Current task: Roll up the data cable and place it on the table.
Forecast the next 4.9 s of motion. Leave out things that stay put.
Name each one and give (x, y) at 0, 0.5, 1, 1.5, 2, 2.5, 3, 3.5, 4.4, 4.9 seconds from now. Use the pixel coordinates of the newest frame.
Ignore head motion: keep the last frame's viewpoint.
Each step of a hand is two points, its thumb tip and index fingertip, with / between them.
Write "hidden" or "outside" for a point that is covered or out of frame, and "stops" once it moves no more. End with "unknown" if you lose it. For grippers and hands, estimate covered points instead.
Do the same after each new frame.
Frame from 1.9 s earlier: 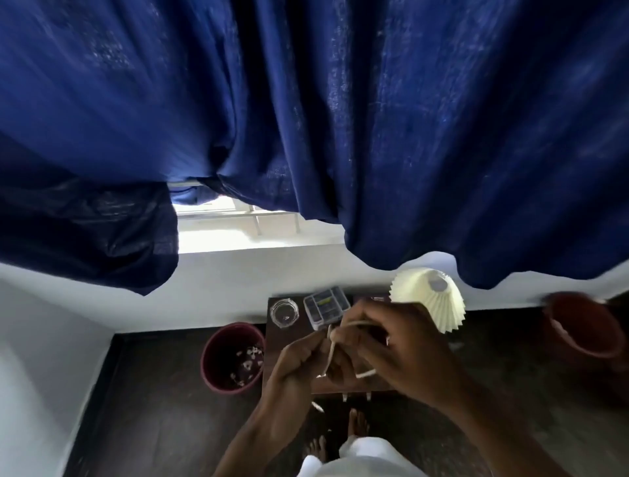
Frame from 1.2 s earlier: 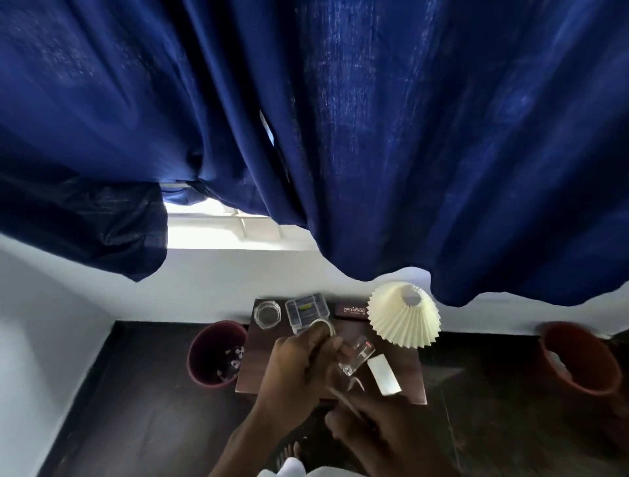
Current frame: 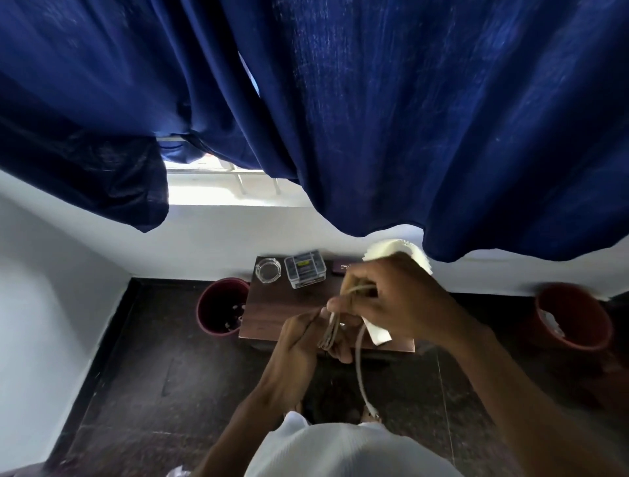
white data cable: (330, 329) (293, 292) (305, 314) (298, 287) (314, 299) (301, 301) (294, 309) (302, 299) (312, 300) (307, 307)
left hand: (328, 306)/(351, 334) (284, 279)/(312, 282) (301, 293)/(323, 324) (299, 270)/(309, 291) (315, 274)/(321, 321) (297, 272)/(281, 308) (296, 277)/(277, 311) (302, 268)/(297, 300) (304, 267)/(324, 290) (293, 276)/(316, 296)
right hand: (324, 301)/(346, 301) (288, 364)/(298, 384) (313, 265)/(327, 272) (290, 324)/(284, 323) (317, 280)/(320, 279) (310, 273)/(301, 282) (312, 286)/(304, 293) (311, 296)/(318, 277) (323, 291)/(320, 274) (315, 300)/(317, 284)

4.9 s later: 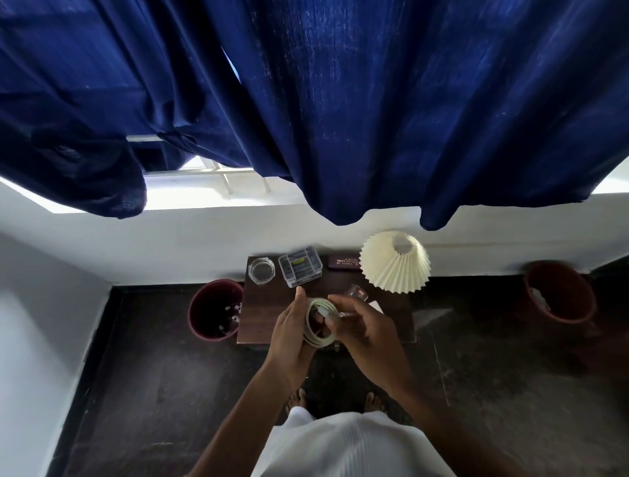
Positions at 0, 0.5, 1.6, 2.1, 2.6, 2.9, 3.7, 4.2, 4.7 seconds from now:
white data cable: (320, 323) (315, 318) (316, 310) (314, 310) (286, 305) (281, 295) (326, 256) stops
left hand: (302, 290)/(326, 307) (309, 305)/(323, 300) (326, 307)/(325, 295) (323, 315)/(316, 303) (297, 312)/(312, 311) (297, 315)/(310, 316) (327, 285)/(323, 282) (332, 278)/(328, 279) (332, 281)/(328, 281)
right hand: (330, 316)/(329, 297) (338, 307)/(335, 295) (337, 304)/(338, 285) (337, 305)/(336, 289) (326, 310)/(327, 298) (324, 313)/(325, 301) (340, 283)/(344, 282) (337, 286)/(344, 278) (337, 282)/(344, 275)

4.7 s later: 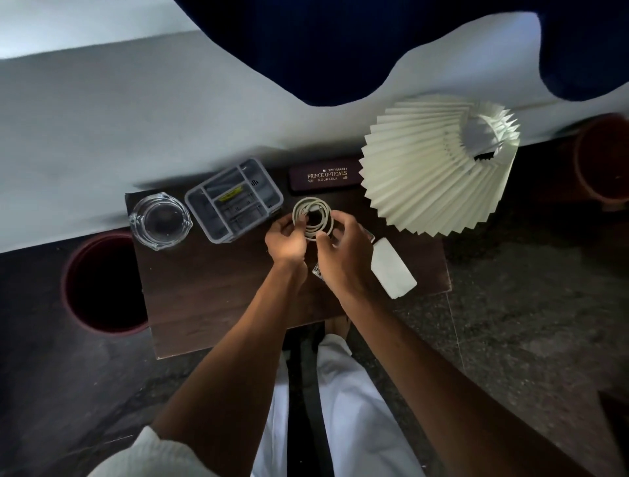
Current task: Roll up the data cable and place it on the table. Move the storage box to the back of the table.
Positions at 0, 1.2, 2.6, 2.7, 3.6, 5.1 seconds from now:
left hand: (305, 217)/(297, 217) (314, 211)/(305, 202) (165, 241)/(167, 231) (170, 229)/(173, 218) (171, 192)/(197, 196) (181, 190)/(204, 193)
right hand: (321, 233)/(331, 212) (353, 274)/(353, 258) (278, 192)/(276, 167) (274, 196)/(274, 171) (265, 205)/(258, 186) (272, 206)/(272, 186)

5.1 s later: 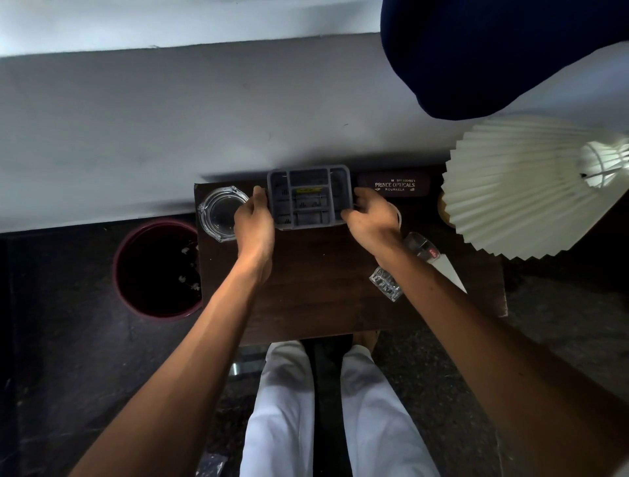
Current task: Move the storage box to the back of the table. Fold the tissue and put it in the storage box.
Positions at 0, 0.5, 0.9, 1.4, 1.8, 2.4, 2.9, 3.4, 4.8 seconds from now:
white folded tissue: (448, 271) (448, 271) (448, 271) (450, 290) (467, 309) (369, 279) (376, 211) (355, 189) (343, 185)
left hand: (260, 186)/(276, 191) (304, 296)/(319, 291) (425, 321)/(426, 312) (434, 295)/(424, 287) (455, 302)/(443, 301) (367, 271)/(340, 246) (340, 219)/(318, 212) (352, 191)/(377, 203) (314, 209)/(332, 208)
right hand: (346, 211)/(345, 191) (427, 314)/(423, 298) (473, 298)/(473, 284) (453, 301)/(461, 291) (469, 320)/(470, 310) (388, 281)/(387, 268) (382, 209)/(398, 192) (357, 194)/(367, 184) (394, 190)/(374, 196)

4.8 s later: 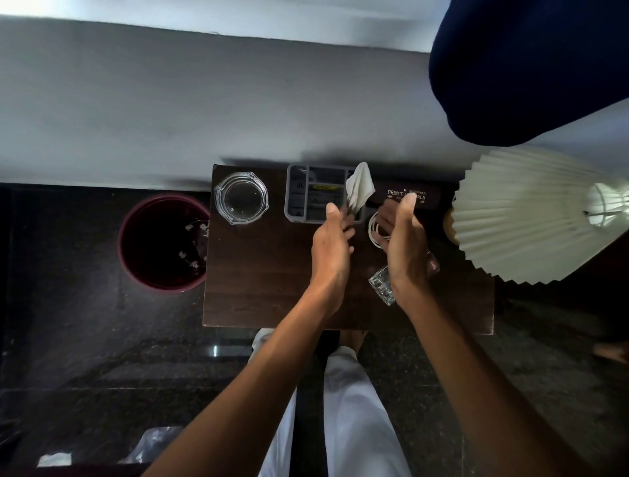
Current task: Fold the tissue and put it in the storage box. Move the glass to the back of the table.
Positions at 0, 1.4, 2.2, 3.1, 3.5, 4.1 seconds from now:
clear drinking glass: (384, 284) (404, 268) (348, 284) (237, 191) stops
left hand: (330, 206)/(346, 208) (412, 275)/(399, 255) (326, 289)/(331, 280) (202, 191)/(212, 189) (204, 188)/(210, 185) (207, 190)/(217, 183)
right hand: (409, 200)/(387, 202) (411, 278)/(402, 275) (339, 322)/(356, 270) (219, 216)/(230, 171) (216, 211)/(222, 175) (221, 209)/(220, 174)

